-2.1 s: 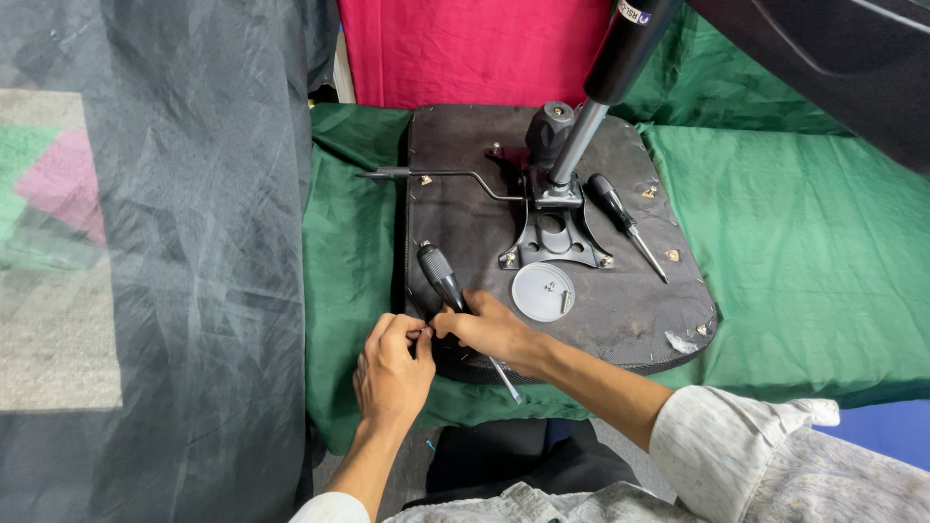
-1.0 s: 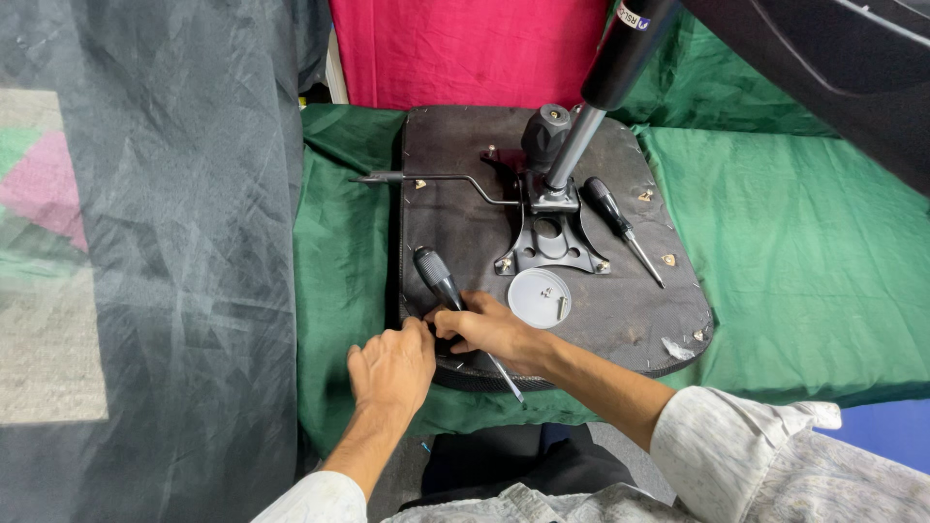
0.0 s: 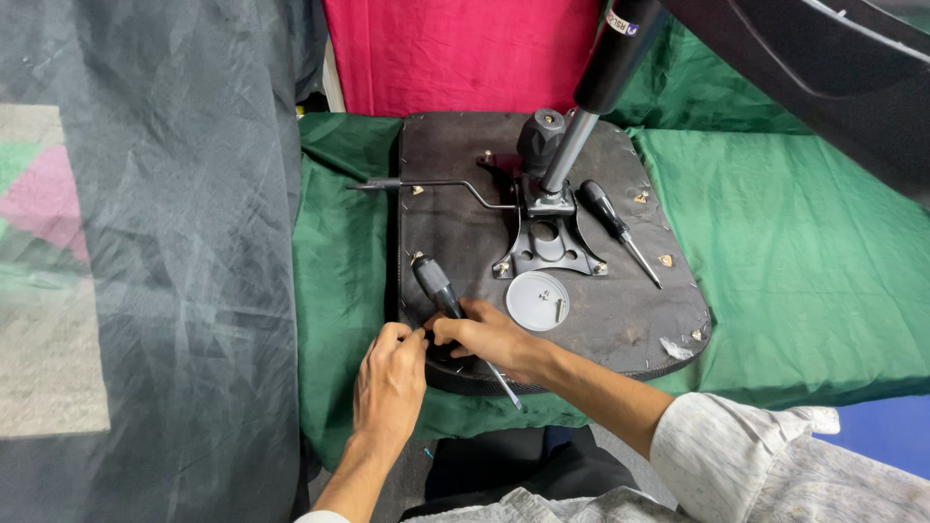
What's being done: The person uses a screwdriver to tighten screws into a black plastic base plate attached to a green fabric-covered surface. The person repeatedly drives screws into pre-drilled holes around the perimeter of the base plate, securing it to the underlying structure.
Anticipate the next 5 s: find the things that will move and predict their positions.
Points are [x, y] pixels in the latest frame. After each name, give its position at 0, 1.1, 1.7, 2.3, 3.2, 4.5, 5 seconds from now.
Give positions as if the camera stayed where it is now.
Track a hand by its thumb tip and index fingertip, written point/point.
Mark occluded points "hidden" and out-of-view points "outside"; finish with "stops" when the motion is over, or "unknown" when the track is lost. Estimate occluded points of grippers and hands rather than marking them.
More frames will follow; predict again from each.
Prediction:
large black-handled flathead screwdriver: [465, 328] [462, 326] [463, 328] [443, 276] [454, 276] [407, 297] [428, 271]
right hand: [438, 332]/[433, 326] [430, 327]/[437, 325] [428, 329]/[425, 334] [425, 283]/[436, 284] [444, 293]/[445, 270] [398, 330]/[410, 302] [408, 290]/[427, 287]

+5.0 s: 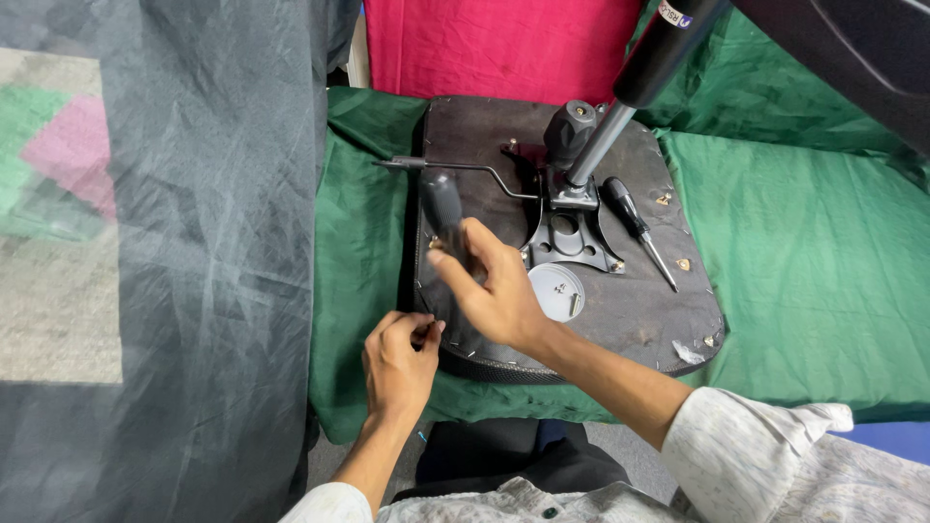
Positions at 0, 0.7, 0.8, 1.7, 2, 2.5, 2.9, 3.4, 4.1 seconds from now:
large black-handled flathead screwdriver: [453, 247] [475, 309] [474, 311] [476, 297] [480, 248] [473, 257] [463, 259] [429, 271] [423, 272]
left hand: [440, 322]/[428, 319] [436, 324]/[436, 314] [434, 327]/[436, 318] [436, 327]/[433, 304] [440, 335]/[427, 314] [435, 322]/[430, 308] [436, 321]/[428, 314] [439, 326]/[421, 323] [440, 311]/[433, 295]
right hand: [432, 265]/[450, 263] [448, 325]/[457, 323] [447, 328]/[459, 323] [467, 289]/[456, 296] [467, 254]/[465, 242] [460, 264]/[458, 250] [447, 272]/[450, 259] [411, 297]/[428, 277] [395, 294]/[422, 277]

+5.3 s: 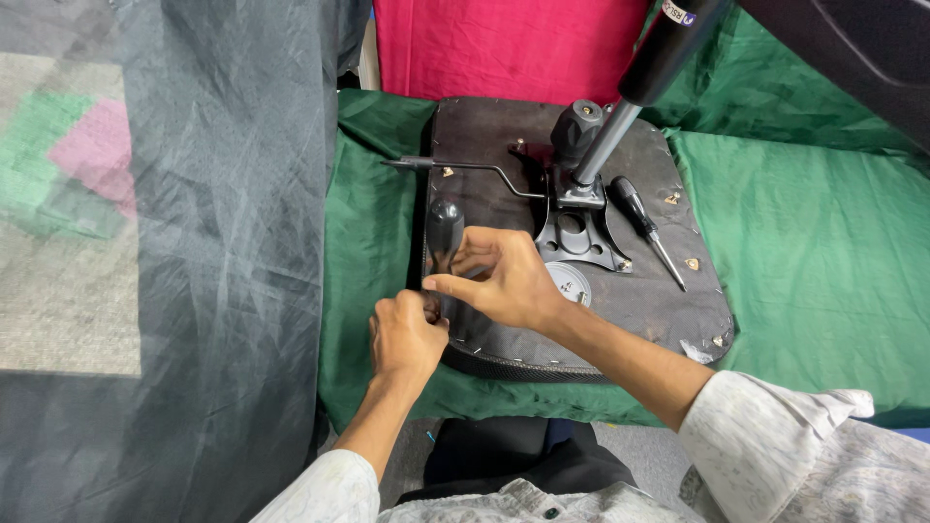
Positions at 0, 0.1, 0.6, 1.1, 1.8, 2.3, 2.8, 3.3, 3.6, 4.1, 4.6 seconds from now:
large black-handled flathead screwdriver: [440, 257] [447, 261] [478, 289] [483, 305] [481, 306] [482, 305] [482, 304] [485, 306] [485, 306] [484, 306] [497, 246]
right hand: [431, 286]/[442, 267] [427, 291]/[450, 271] [457, 306]/[468, 297] [457, 319]/[472, 311] [459, 316]/[466, 312] [460, 316]/[466, 310] [461, 322]/[471, 314] [464, 323]/[473, 313] [462, 321]/[473, 312] [456, 316]/[469, 315] [485, 237]/[481, 237]

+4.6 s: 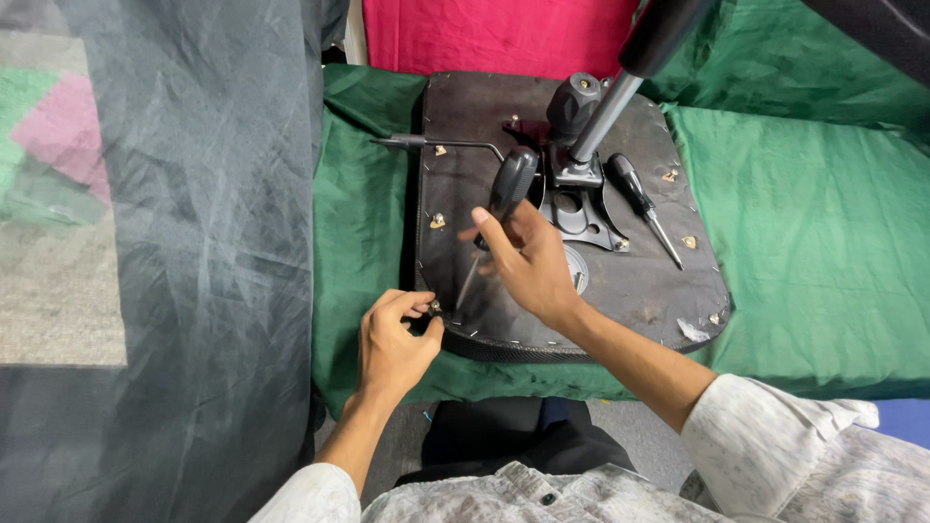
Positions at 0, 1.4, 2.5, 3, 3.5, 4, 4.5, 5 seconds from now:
large black-handled flathead screwdriver: [493, 225] [458, 241] [430, 253] [422, 251] [429, 241] [425, 267] [469, 260] [477, 283]
left hand: [435, 316]/[429, 293] [432, 309]/[429, 296] [434, 295]/[427, 303] [440, 305]/[428, 307] [434, 302]/[423, 294] [435, 296]/[420, 293] [439, 304]/[429, 301] [436, 304]/[429, 304]
right hand: [480, 215]/[476, 216] [444, 253]/[443, 222] [422, 275]/[415, 247] [412, 285]/[428, 262] [420, 271]/[426, 246] [404, 296]/[434, 268] [452, 266]/[466, 266] [455, 302]/[467, 297]

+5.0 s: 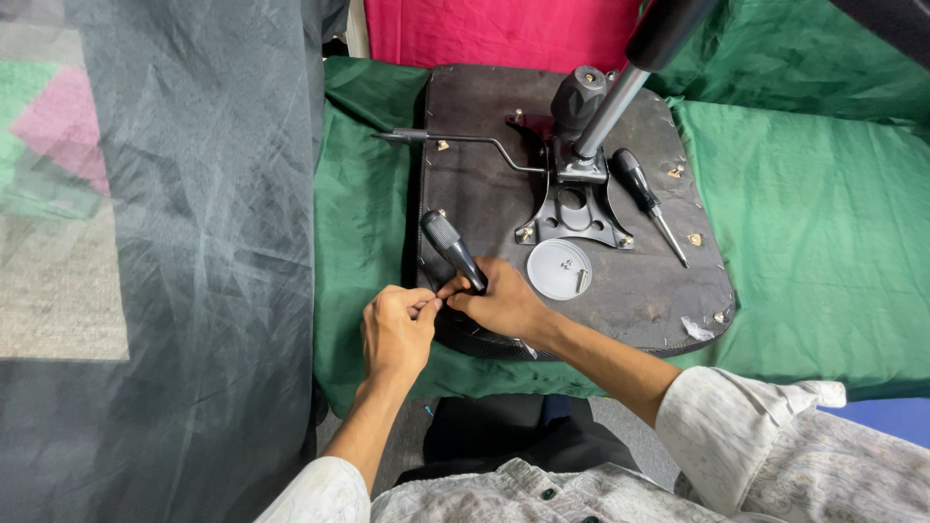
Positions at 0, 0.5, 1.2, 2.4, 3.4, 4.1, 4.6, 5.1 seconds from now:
large black-handled flathead screwdriver: [477, 280] [473, 272] [488, 232] [439, 241] [499, 270] stops
left hand: [436, 301]/[429, 301] [434, 305]/[436, 299] [434, 312]/[430, 293] [438, 303]/[429, 297] [450, 295]/[447, 283] [630, 261]/[637, 245] [617, 262]/[618, 239] [600, 241]/[595, 230]
right hand: [454, 299]/[467, 294] [463, 259]/[454, 267] [477, 236]/[473, 232] [420, 270]/[440, 260] [553, 222]/[563, 226] [661, 246]/[663, 225] [641, 235]/[645, 223] [623, 216]/[617, 215]

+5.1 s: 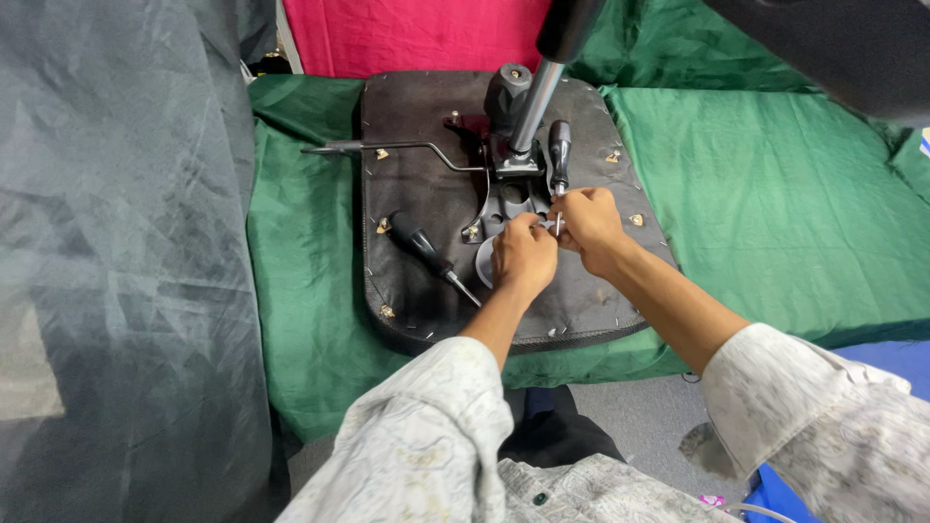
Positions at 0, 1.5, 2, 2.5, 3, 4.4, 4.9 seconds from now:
smaller black-handled screwdriver: [559, 182] [391, 265] [383, 269] [322, 278] [325, 273] [439, 213] [479, 262]
left hand: [538, 230]/[534, 220] [381, 331]/[369, 310] [378, 318]/[371, 311] [374, 320]/[366, 318] [377, 320]/[367, 323] [462, 303]/[430, 289] [462, 276]/[452, 306]
right hand: [557, 203]/[553, 202] [391, 283]/[389, 267] [381, 289]/[384, 275] [347, 287]/[338, 257] [330, 295]/[365, 277] [433, 205]/[437, 201] [466, 261]/[478, 266]

